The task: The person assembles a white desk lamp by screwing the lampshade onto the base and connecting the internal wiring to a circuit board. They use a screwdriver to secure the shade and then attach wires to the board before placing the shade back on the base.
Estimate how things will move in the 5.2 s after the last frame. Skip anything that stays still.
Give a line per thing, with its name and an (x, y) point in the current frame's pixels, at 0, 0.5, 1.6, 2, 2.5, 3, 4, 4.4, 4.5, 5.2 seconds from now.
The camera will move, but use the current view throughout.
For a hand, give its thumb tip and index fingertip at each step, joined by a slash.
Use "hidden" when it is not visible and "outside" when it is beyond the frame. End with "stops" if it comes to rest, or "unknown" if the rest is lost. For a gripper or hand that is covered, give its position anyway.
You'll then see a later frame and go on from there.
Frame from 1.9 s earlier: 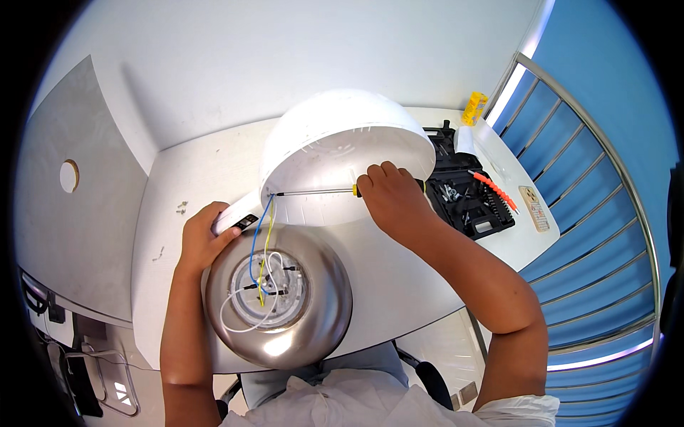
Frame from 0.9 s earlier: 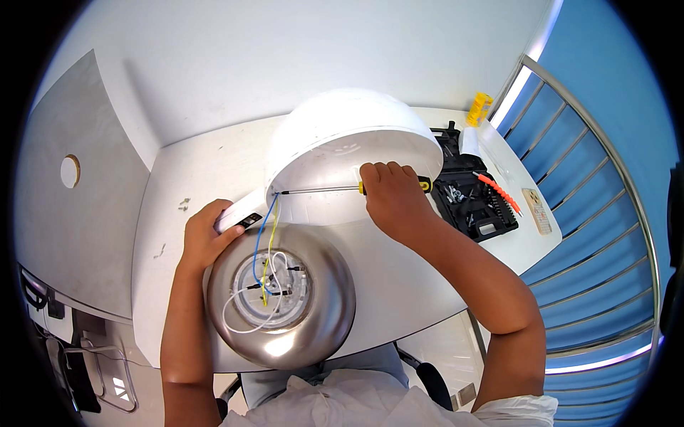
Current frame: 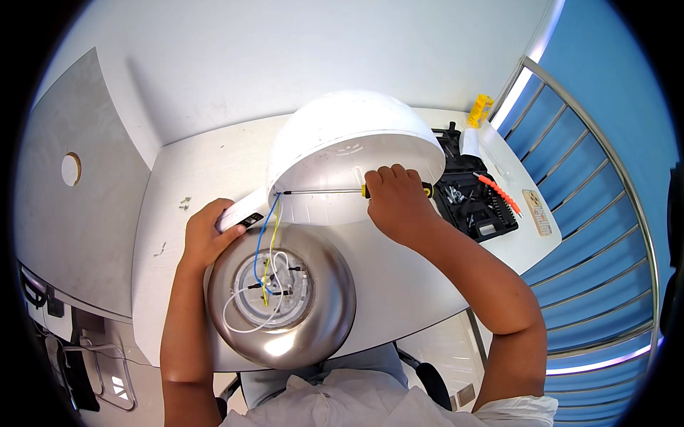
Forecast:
black and yellow screwdriver: (360, 191) (360, 186) (362, 192) (361, 191) (360, 189) (359, 191) (329, 209) (327, 205) (325, 205) (418, 193)
right hand: (379, 197)/(376, 189) (378, 190)/(375, 184) (378, 190)/(375, 187) (377, 195)/(375, 188) (377, 191)/(376, 184) (369, 194)/(372, 191) (290, 191)/(298, 195) (285, 191)/(292, 192) (286, 191)/(291, 192) (411, 213)/(417, 212)

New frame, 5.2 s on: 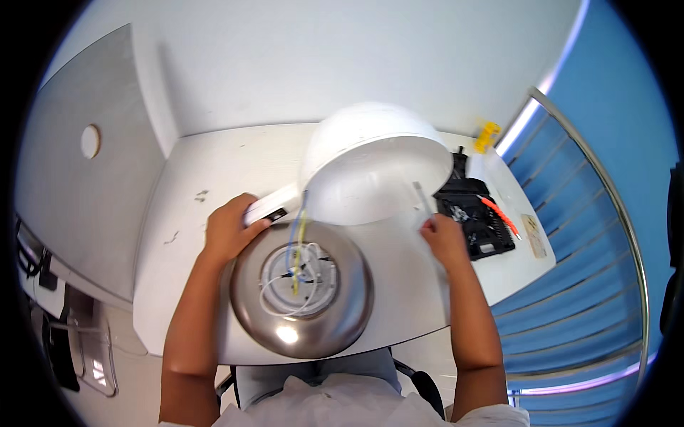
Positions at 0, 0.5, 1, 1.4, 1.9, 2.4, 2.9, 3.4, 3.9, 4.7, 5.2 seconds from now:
black and yellow screwdriver: (429, 211) (421, 202) (418, 207) (456, 244) (441, 230) (416, 216) (457, 217) (402, 226) (361, 202) stops
left hand: (268, 224)/(257, 207) (281, 221)/(270, 206) (274, 219)/(261, 198) (262, 220)/(250, 202) (255, 220)/(246, 202) stops
right hand: (421, 229)/(427, 229) (424, 215)/(428, 213) (426, 225)/(424, 217) (439, 242)/(440, 227) (441, 224)/(427, 223) (425, 204)/(418, 207) (462, 209)/(452, 211) (398, 245)/(399, 222) (370, 216)/(380, 209) stops

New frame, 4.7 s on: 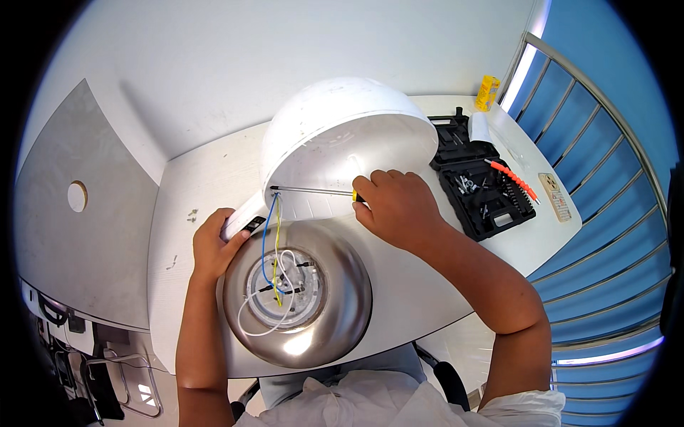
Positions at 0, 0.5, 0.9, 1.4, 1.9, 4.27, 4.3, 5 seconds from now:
black and yellow screwdriver: (349, 194) (350, 194) (353, 181) (351, 183) (356, 189) (354, 176) (354, 176) (352, 170)
right hand: (364, 202)/(368, 194) (365, 202)/(368, 193) (374, 185)/(371, 179) (377, 187)/(371, 181) (375, 197)/(374, 188) (374, 180)/(369, 170) (375, 181)/(370, 170) (381, 172)/(376, 166)

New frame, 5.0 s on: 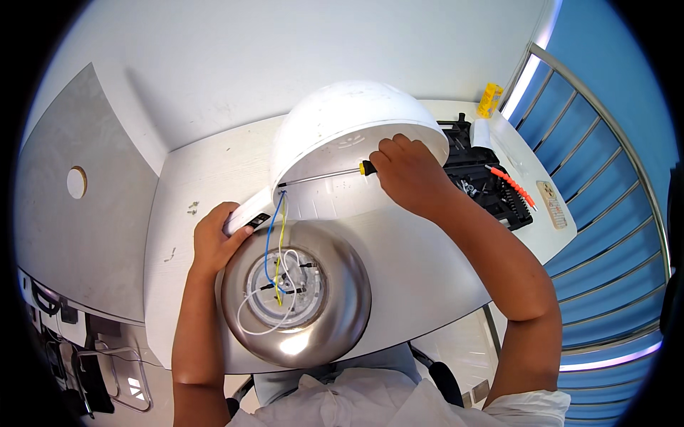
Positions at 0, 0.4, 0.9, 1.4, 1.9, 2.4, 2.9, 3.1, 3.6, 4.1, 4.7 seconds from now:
right hand: (386, 173)/(382, 167) (384, 180)/(383, 170) (384, 182)/(381, 174) (381, 169)/(379, 165) (383, 174)/(381, 170) (379, 182)/(380, 173) (375, 173)/(379, 168) (374, 184)/(377, 174) (372, 186)/(379, 174) (376, 170)/(377, 162) (378, 164)/(376, 160)

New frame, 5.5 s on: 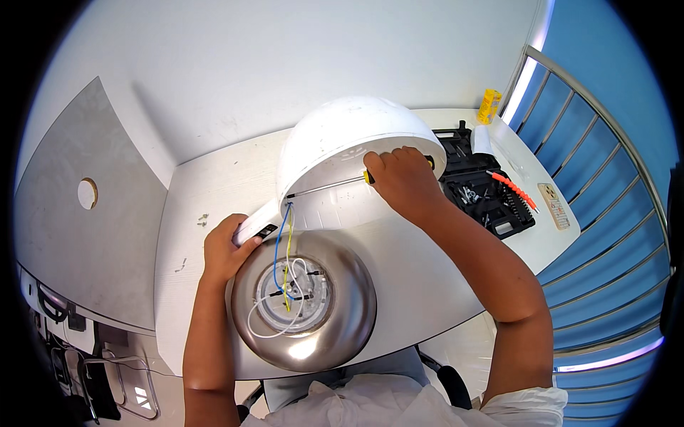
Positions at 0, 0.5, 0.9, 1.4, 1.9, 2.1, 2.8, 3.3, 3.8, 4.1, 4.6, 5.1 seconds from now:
black and yellow screwdriver: (362, 178) (363, 180) (366, 189) (365, 182) (366, 176) (369, 189) (378, 183) (373, 174) (367, 181) (368, 185) (387, 200) (468, 244)
right hand: (376, 181)/(378, 173) (382, 176)/(377, 171) (379, 198)/(383, 185) (384, 192)/(384, 176) (382, 179)/(382, 170) (382, 195)/(384, 180) (393, 192)/(395, 179) (390, 173)/(386, 168) (381, 174)/(380, 172) (382, 180)/(381, 177) (403, 207)/(404, 193) (473, 258)/(471, 242)

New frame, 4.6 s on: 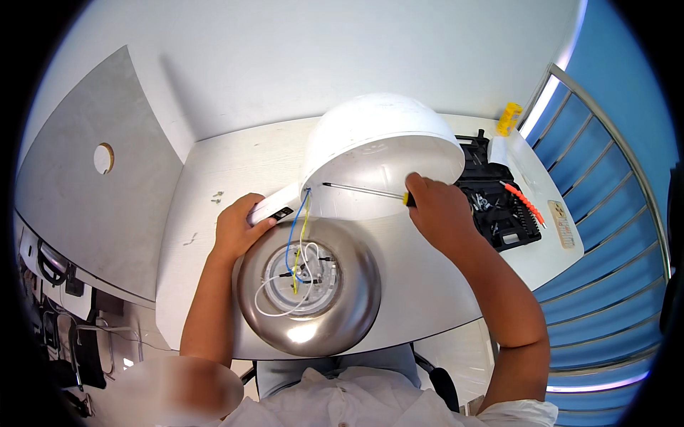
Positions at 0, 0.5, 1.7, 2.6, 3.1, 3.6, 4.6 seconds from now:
black and yellow screwdriver: (402, 197) (475, 250) hidden (457, 264) (385, 191) (373, 179) (378, 181)
white dome shell with handle: (376, 159) (377, 158) (378, 157) (376, 157) (373, 159) (362, 153) (367, 154)
right hand: (416, 206)/(419, 193) (478, 265)/(478, 249) (424, 203)/(431, 205) (475, 287)/(479, 271) (400, 205)/(405, 192) (384, 187)/(399, 183) (390, 188)/(401, 180)

